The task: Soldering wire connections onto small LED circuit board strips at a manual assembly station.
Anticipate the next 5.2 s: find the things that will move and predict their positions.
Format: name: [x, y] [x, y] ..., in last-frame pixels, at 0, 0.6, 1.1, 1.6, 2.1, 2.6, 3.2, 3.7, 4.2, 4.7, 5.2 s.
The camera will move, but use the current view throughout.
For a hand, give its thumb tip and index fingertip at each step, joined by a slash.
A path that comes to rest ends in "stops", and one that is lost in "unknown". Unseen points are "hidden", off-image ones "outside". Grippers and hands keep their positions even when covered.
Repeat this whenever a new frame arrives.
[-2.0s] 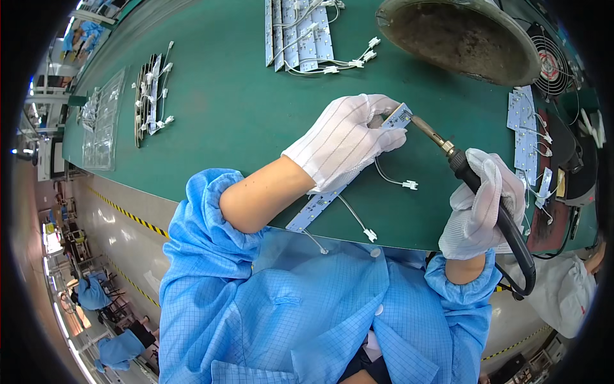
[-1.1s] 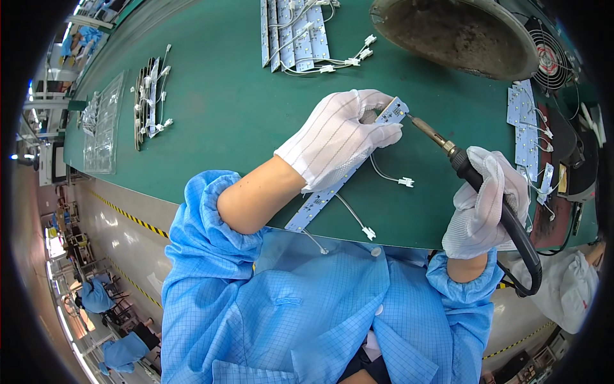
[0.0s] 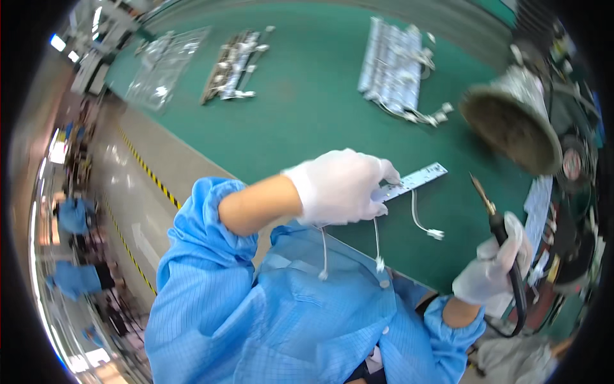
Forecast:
soldering iron: [499, 230] [493, 221] [488, 226] [483, 223] [487, 222] [491, 223] [489, 218] [495, 219] [494, 199] [469, 221] [466, 219]
LED strip with wires: [382, 195] [213, 76] hidden hidden hidden hidden hidden hidden hidden hidden hidden
bundle of LED strips: [230, 65] [230, 65] [225, 72] [227, 49] [261, 19] outside outside outside outside hidden hidden
LED strip with wires: [369, 55] [369, 55] [369, 55] [369, 55] [369, 55] [369, 55] [367, 54] outside [427, 168] stops
left hand: [378, 211]/[384, 181] [219, 69]/[213, 75] [228, 91]/[216, 76] [221, 74]/[225, 67] [243, 43]/[248, 28] outside [369, 85]/[355, 58] [332, 28]/[337, 18] [421, 186]/[427, 162] [422, 177]/[430, 159] [423, 176]/[429, 161]
right hand: [494, 236]/[513, 223] [498, 218]/[504, 204] [488, 228]/[506, 219] [495, 228]/[490, 217] [498, 226]/[492, 218] [500, 222]/[490, 223] [496, 218]/[492, 213] [497, 221]/[500, 210] [492, 202]/[502, 185] [469, 230]/[470, 216] [471, 228]/[474, 210]

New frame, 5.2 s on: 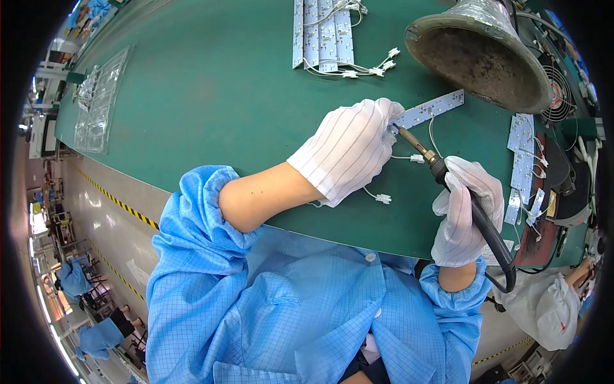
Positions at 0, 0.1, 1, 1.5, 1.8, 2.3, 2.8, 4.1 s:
soldering iron: [448, 180] [447, 178] [445, 183] [472, 180] [469, 186] [461, 188] [467, 188] [476, 182]
LED strip with wires: [391, 125] [392, 124] [390, 125] [383, 144] [388, 134] [388, 137] [386, 137] [363, 170]
left hand: [386, 137]/[389, 119] [386, 136]/[391, 118] [381, 137]/[388, 116] [390, 159]/[375, 128] [403, 144]/[391, 130] [407, 145]/[393, 133] [404, 143]/[390, 127] [408, 145]/[396, 109]
right hand: [456, 190]/[455, 167] [453, 191]/[451, 171] [451, 188]/[448, 172] [464, 184]/[482, 169] [475, 192]/[479, 178] [473, 194]/[463, 182] [467, 192]/[480, 178] [484, 188]/[483, 175]

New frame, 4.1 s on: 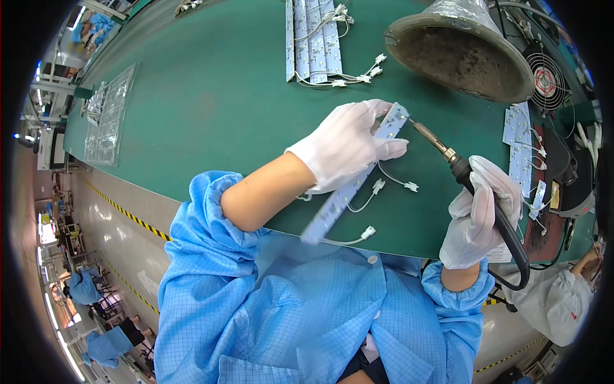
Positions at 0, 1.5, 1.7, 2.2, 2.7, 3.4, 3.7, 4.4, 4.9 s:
soldering iron: [467, 177] [464, 181] [462, 180] [470, 177] [466, 174] [465, 163] [470, 165] [482, 167] [436, 182]
LED strip with wires: [357, 173] [349, 174] [348, 175] [344, 169] [205, 88] [186, 80] stops
LED strip with wires: [290, 36] [290, 36] [290, 36] [290, 36] [290, 36] [289, 33] [257, 7] [372, 133] [371, 136]
left hand: [398, 147]/[386, 113] [395, 151]/[393, 124] [394, 150]/[394, 124] [375, 141]/[360, 95] [215, 87]/[208, 69] [307, 60]/[280, 56] [280, 32]/[274, 23] [366, 156]/[364, 139] [373, 147]/[369, 137]
right hand: [475, 181]/[473, 168] [464, 183]/[479, 173] [463, 184]/[477, 175] [480, 180]/[477, 169] [473, 179]/[471, 168] [465, 167]/[466, 156] [470, 167]/[472, 160] [485, 172]/[488, 153] [442, 185]/[438, 171]

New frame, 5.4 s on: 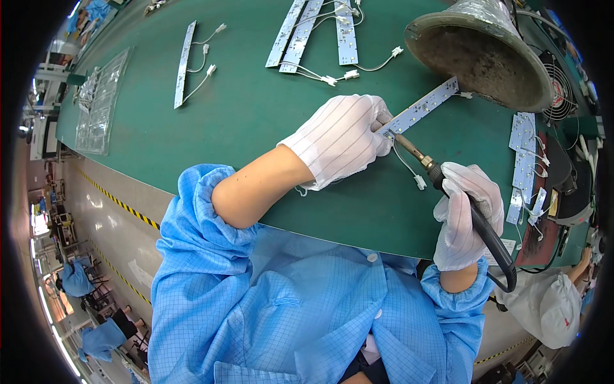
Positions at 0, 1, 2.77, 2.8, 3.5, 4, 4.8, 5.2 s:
soldering iron: [444, 183] [444, 187] [457, 187] [459, 188] [458, 190] [481, 188] [472, 186] [469, 188]
LED strip with wires: [382, 133] [384, 132] [384, 146] [385, 145] [384, 144] [366, 174] [360, 171] [361, 173]
left hand: [382, 142]/[376, 130] [384, 146]/[375, 131] [403, 148]/[385, 134] [403, 147]/[384, 134] [403, 146]/[380, 131] [382, 166]/[352, 138] [410, 148]/[403, 122] [409, 155]/[407, 125]
right hand: [454, 193]/[451, 174] [455, 191]/[453, 174] [471, 195]/[468, 180] [473, 194]/[470, 179] [470, 197]/[464, 180] [481, 185]/[497, 184] [477, 189]/[489, 184] [476, 193]/[481, 186]

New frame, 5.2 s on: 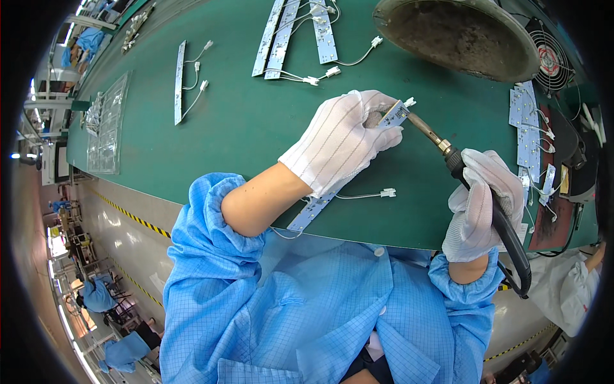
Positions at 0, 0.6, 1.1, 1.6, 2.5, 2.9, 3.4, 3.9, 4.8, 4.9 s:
soldering iron: [462, 171] [467, 170] [463, 168] [474, 161] [475, 155] [474, 156] [470, 154] [495, 149] [446, 182] [446, 181]
LED strip with wires: [348, 167] [346, 163] [346, 163] [329, 159] [189, 79] [176, 63] [171, 70] stops
LED strip with wires: [267, 36] [267, 36] [267, 36] [267, 36] [267, 36] [267, 36] [271, 22] [296, 67] [375, 137] [375, 136]
left hand: [398, 144]/[393, 114] [396, 141]/[388, 106] [391, 138]/[381, 108] [337, 176]/[327, 133] [198, 75]/[187, 73] [176, 60]/[171, 59] [285, 48]/[266, 42] [259, 101]/[284, 82] [381, 145]/[373, 124] [380, 146]/[373, 126]
right hand: [472, 175]/[474, 167] [474, 177]/[474, 160] [471, 172]/[473, 158] [473, 169]/[491, 152] [482, 159]/[487, 146] [477, 159]/[479, 148] [473, 158]/[470, 146] [493, 158]/[503, 139] [455, 189]/[450, 167] [456, 189]/[452, 165]

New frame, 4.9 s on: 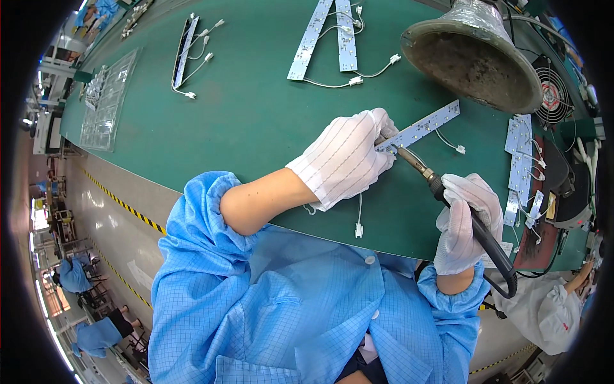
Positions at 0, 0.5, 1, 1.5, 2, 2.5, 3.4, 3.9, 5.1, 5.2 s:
soldering iron: [445, 196] [449, 194] [447, 196] [447, 196] [463, 196] [465, 194] [452, 194] [455, 197] [470, 192] [469, 191]
LED strip with wires: [384, 147] [383, 147] [383, 146] [384, 147] [392, 156] [383, 159] [383, 155] [383, 154] [361, 179] [360, 179]
left hand: [386, 156]/[382, 137] [386, 154]/[381, 136] [389, 156]/[380, 139] [389, 157]/[382, 141] [378, 172]/[360, 150] [403, 165]/[380, 149] [402, 159]/[377, 146] [401, 160]/[376, 144] [410, 154]/[403, 137] [411, 156]/[404, 138]
right hand: [454, 203]/[452, 181] [458, 196]/[459, 183] [455, 193]/[452, 190] [456, 195]/[452, 187] [468, 194]/[475, 186] [473, 191]/[480, 191] [464, 204]/[459, 186] [465, 203]/[465, 188] [475, 192]/[489, 188] [477, 193]/[487, 187]

